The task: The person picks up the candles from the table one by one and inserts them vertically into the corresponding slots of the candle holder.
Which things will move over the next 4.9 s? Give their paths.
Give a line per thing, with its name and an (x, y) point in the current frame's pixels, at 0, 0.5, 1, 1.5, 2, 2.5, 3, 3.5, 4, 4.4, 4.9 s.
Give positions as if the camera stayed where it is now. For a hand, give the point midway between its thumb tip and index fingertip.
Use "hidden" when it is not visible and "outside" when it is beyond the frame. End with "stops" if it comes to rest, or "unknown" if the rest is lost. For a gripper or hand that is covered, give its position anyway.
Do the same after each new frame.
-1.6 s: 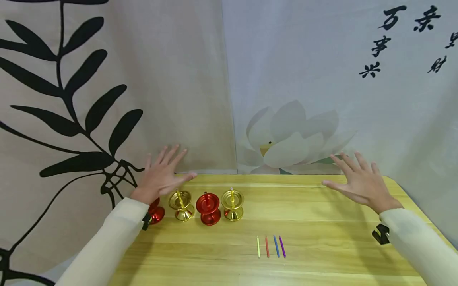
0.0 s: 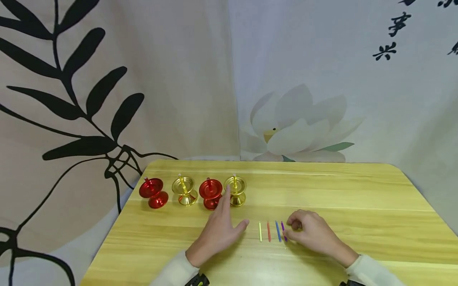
gold candle holder: (236, 190) (236, 190) (242, 188) (247, 189) (252, 189) (259, 190) (265, 192) (268, 194) stops
purple candle: (283, 230) (283, 227) (284, 227) (286, 229) (287, 231) (284, 208) (279, 190) (276, 173) stops
left hand: (234, 201) (234, 194) (237, 187) (242, 185) (249, 184) (256, 185) (262, 188) (266, 191) stops
right hand: (280, 229) (277, 233) (280, 233) (285, 236) (288, 236) (283, 217) (274, 197) (269, 179) stops

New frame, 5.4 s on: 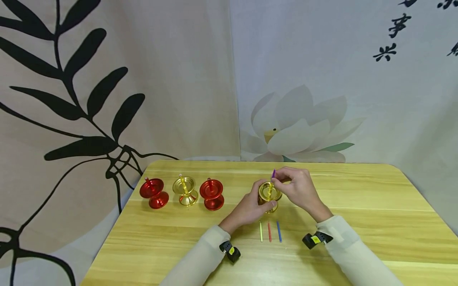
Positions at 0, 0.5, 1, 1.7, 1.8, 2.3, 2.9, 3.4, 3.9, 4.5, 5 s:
gold candle holder: (270, 195) (270, 195) (270, 196) (274, 197) (277, 197) (291, 195) (307, 194) (315, 196) stops
red candle holder: (212, 194) (212, 194) (212, 194) (212, 194) (212, 194) (212, 193) (215, 192) (223, 191) (232, 190) (246, 188) (254, 188)
purple candle: (273, 175) (274, 175) (273, 176) (279, 174) (282, 174) (297, 174) (315, 173) (325, 174) stops
left hand: (267, 190) (267, 191) (253, 199) (209, 205) (204, 199) (204, 189) (210, 186) (219, 186) (229, 184) (242, 183) (251, 182)
right hand: (268, 179) (268, 181) (264, 190) (269, 191) (271, 191) (285, 190) (301, 190) (310, 189) (320, 198) (284, 229) (273, 234)

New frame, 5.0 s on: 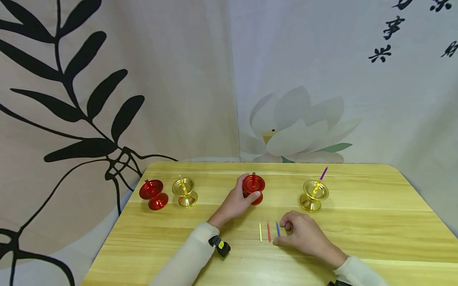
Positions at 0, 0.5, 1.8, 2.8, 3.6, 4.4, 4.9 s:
red candle holder: (253, 188) (258, 188) (267, 190) (272, 191) stops
blue candle: (278, 230) (278, 227) (280, 196) (277, 168) (277, 170) stops
left hand: (250, 182) (255, 182) (263, 183) (269, 185) stops
right hand: (273, 234) (276, 233) (278, 204) (272, 172) (271, 173) (271, 174) (274, 179)

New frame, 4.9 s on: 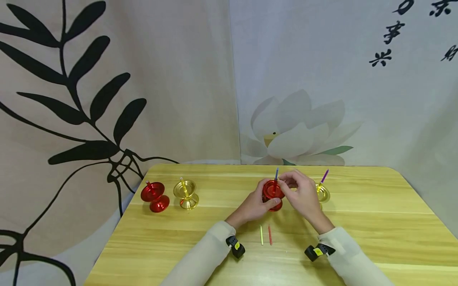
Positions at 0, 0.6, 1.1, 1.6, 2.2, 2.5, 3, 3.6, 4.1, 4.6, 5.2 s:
red candle holder: (273, 194) (278, 196) (282, 196) stops
gold candle holder: (186, 194) (186, 194) (186, 194) (186, 194) (186, 194) (186, 194) (186, 194) (185, 193) (186, 193) (199, 193) (220, 193)
blue candle: (276, 175) (281, 175) (285, 176) stops
red candle: (270, 235) (270, 235) (270, 235) (269, 233) (272, 233) (270, 234) (270, 233) (271, 233) (272, 231) (272, 225) (271, 218)
left hand: (271, 188) (275, 189) (279, 189) (279, 190) (253, 194) (233, 202) (189, 195) (180, 188) (182, 189) (196, 188) (218, 189)
right hand: (275, 181) (276, 221) (265, 236) (264, 237) (267, 237) (269, 238) (271, 239) (273, 239) (274, 237) (274, 233) (268, 226)

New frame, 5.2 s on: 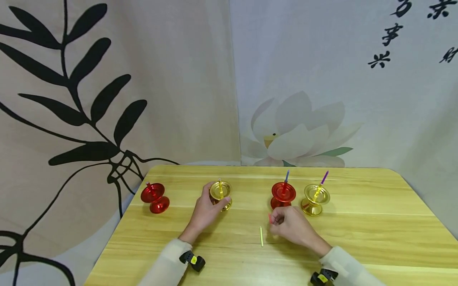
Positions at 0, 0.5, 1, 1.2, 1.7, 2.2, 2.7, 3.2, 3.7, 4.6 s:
gold candle holder: (220, 194) (237, 195) (247, 195) (249, 195) (256, 196) stops
red candle: (270, 219) (265, 211) (264, 198) (264, 192) (262, 178) stops
left hand: (218, 190) (236, 192) (246, 192) (248, 192) (254, 192) (255, 193) (256, 193) (256, 193) (256, 192) (237, 190)
right hand: (268, 227) (262, 219) (259, 203) (259, 195) (257, 179) (256, 178) (255, 180) (256, 181) (260, 211) (256, 241)

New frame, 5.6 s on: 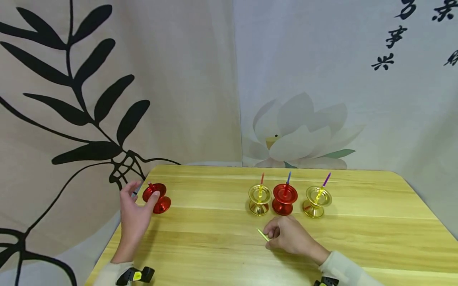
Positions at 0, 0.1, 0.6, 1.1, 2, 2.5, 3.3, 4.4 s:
red candle holder: (157, 198) (157, 198) (155, 197) (164, 198) (185, 196) (201, 196) (217, 196) (227, 197)
yellow candle: (263, 235) (263, 235) (263, 235) (263, 235) (262, 235) (262, 235) (257, 235) (243, 209)
left hand: (143, 187) (143, 188) (152, 191) (160, 192) (183, 190) (200, 189) (218, 190) (228, 191)
right hand: (261, 242) (261, 242) (260, 242) (261, 242) (261, 243) (261, 243) (260, 240) (243, 216)

